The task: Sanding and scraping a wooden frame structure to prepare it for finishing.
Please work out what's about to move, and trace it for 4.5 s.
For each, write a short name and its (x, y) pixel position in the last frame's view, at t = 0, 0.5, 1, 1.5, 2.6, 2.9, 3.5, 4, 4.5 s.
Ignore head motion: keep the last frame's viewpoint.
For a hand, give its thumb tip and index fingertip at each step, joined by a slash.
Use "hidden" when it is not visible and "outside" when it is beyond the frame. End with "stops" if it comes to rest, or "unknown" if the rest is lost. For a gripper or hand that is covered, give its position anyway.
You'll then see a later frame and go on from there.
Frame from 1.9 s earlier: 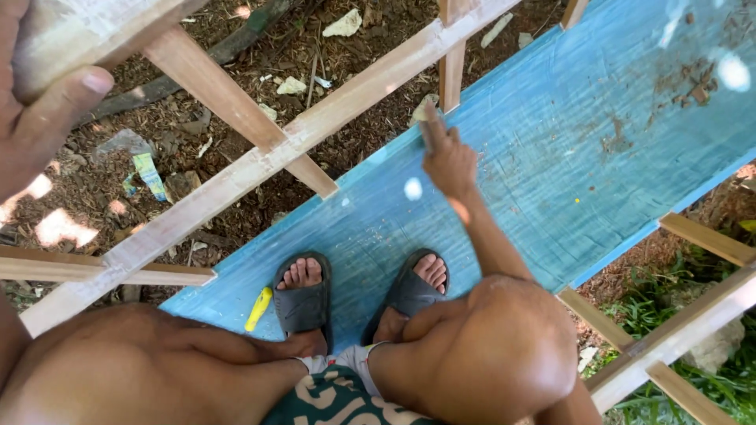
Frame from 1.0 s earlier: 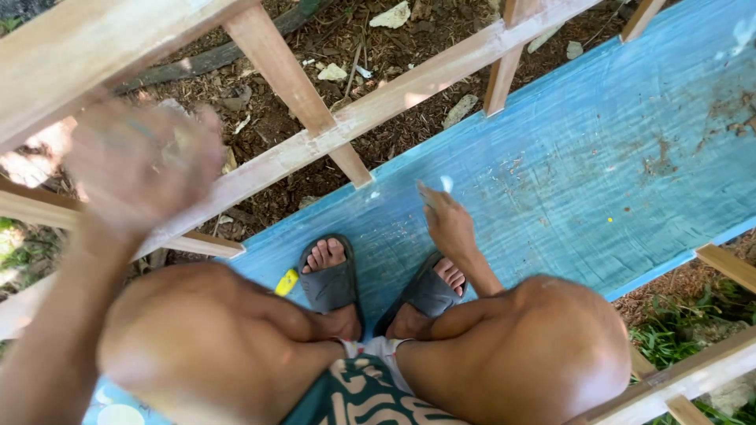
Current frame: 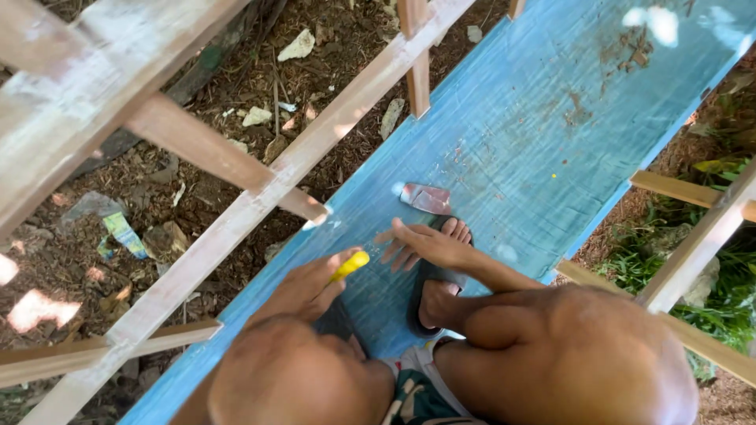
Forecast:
yellow-handled chisel: (351, 264) (437, 192) (424, 203) (423, 202) (425, 209) stops
left hand: (345, 285)/(356, 251) (404, 223)/(431, 230) (425, 143)/(426, 142) (423, 143)/(425, 133) (423, 142)/(424, 124) stops
right hand: (393, 218)/(376, 246) (433, 159)/(416, 169) (421, 164)/(418, 165) (419, 158)/(410, 168) (422, 156)/(414, 161) (422, 157)/(413, 161) (422, 153)/(412, 158) (420, 155)/(411, 160) (420, 147)/(411, 152)

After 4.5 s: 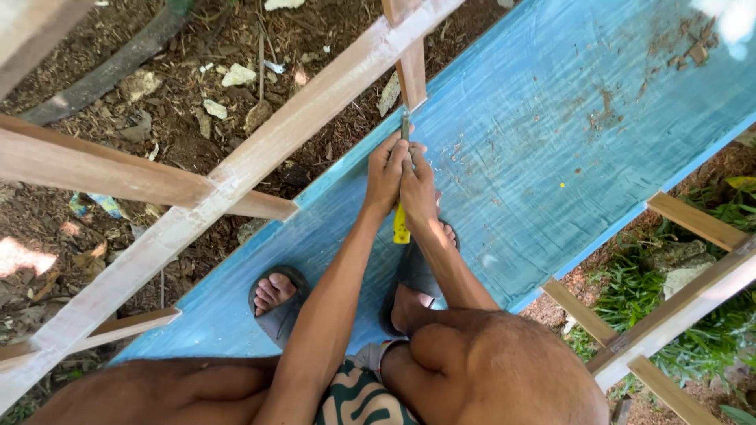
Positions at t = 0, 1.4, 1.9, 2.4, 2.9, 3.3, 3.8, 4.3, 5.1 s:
yellow-handled chisel: (400, 223) (407, 222) (438, 212) (437, 216) (451, 210) (458, 207) stops
left hand: (404, 140)/(414, 120) (401, 138)/(409, 119) (406, 136)/(416, 118) (406, 137)/(415, 119) (412, 137)/(418, 119) stops
right hand: (406, 143)/(395, 148) (399, 146)/(389, 146) (418, 141)/(406, 138) (411, 145)/(399, 141) (421, 144)/(408, 137) (422, 146)/(408, 137) (413, 137)/(398, 137) (417, 143)/(402, 135) (413, 138)/(398, 135)

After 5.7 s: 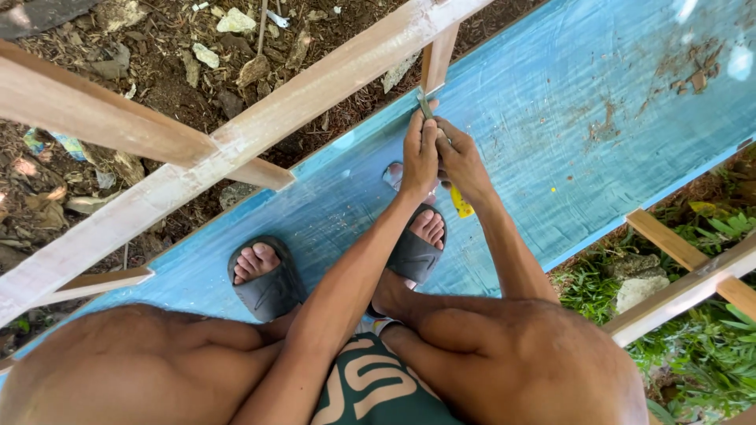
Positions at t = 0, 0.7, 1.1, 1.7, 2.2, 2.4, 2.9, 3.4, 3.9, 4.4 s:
yellow-handled chisel: (459, 201) (459, 201) (450, 188) (340, 183) (79, 242) outside (15, 251) (9, 249) (9, 254) (8, 248)
brown sandpaper block: (405, 179) (405, 179) (405, 179) (413, 195) (420, 123) (414, 116) (405, 103) (413, 115) (401, 96) (405, 110)
left hand: (429, 120)/(437, 99) (427, 119)/(435, 97) (421, 108)/(435, 95) (437, 147)/(442, 130) (229, 199)/(328, 151) (153, 207)/(220, 171) (194, 219)/(179, 159) stops
right hand: (434, 128)/(416, 126) (431, 126)/(413, 123) (427, 122)/(414, 117) (401, 201)/(412, 178) (408, 138)/(414, 115) (403, 135)/(411, 107) (394, 119)/(407, 87) (403, 130)/(410, 99) (395, 114)/(402, 83) (396, 130)/(403, 98)

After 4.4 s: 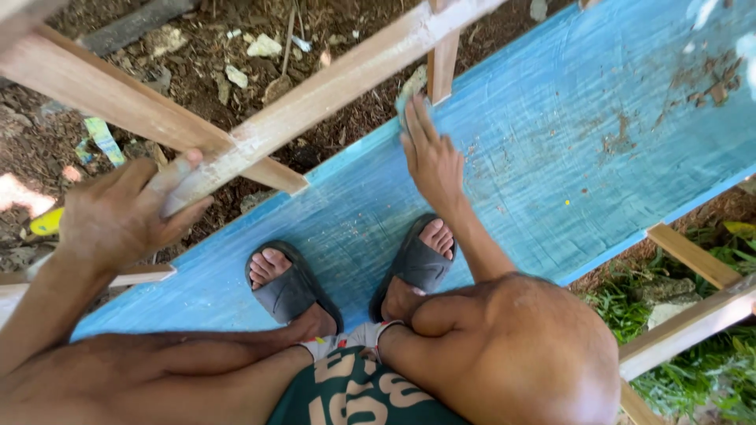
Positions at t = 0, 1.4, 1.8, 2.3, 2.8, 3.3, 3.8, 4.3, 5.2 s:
brown sandpaper block: (411, 117) (413, 121) (409, 122) (409, 135) (409, 140) (400, 147) (418, 122) (416, 157) (416, 127)
right hand: (401, 134)/(407, 104) (402, 130)/(409, 98) (399, 136)/(406, 105) (396, 149)/(402, 120) (412, 152)/(403, 119) (394, 157)/(392, 125) (406, 142)/(401, 113) (420, 155)/(431, 116) (413, 149)/(398, 112)

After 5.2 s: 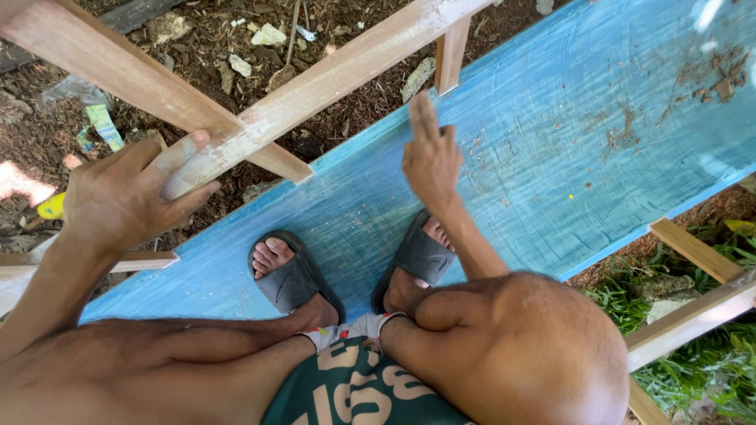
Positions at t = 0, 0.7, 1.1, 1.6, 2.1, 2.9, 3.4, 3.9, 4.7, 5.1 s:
yellow-handled chisel: (52, 207) (53, 206) (51, 209) (50, 203) (52, 205) (47, 205) (57, 185) (60, 191) (70, 192) (73, 193)
brown sandpaper block: (423, 118) (413, 123) (408, 133) (427, 107) (426, 107) (489, 191) (425, 113) (395, 146) (425, 121) (404, 131)
right hand: (419, 141)/(405, 103) (401, 137)/(396, 111) (405, 140)/(403, 111) (416, 121)/(421, 91) (416, 120)/(421, 89) (479, 207)/(464, 177) (411, 128)/(410, 97) (409, 157)/(388, 119) (423, 130)/(412, 101) (417, 135)/(400, 103)

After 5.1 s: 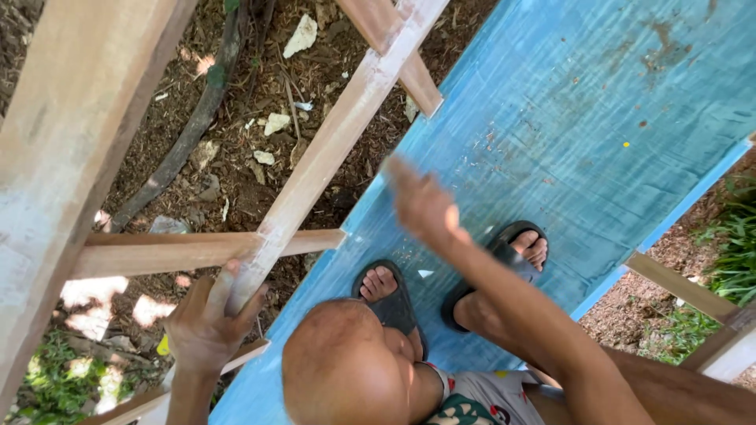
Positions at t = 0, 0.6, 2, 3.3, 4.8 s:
yellow-handled chisel: (164, 346) (168, 340) (148, 351) (151, 353) (170, 374)
brown sandpaper block: (402, 178) (417, 159) (358, 235) (376, 218) (536, 107)
left hand: (263, 288)/(229, 263) (263, 289)/(228, 262) (258, 286)/(232, 259) (260, 287)/(234, 264) (250, 257)/(240, 213)
right hand: (416, 176)/(387, 157) (418, 175)/(395, 152) (390, 226)/(344, 218) (379, 200)/(366, 207) (543, 137)/(503, 114)

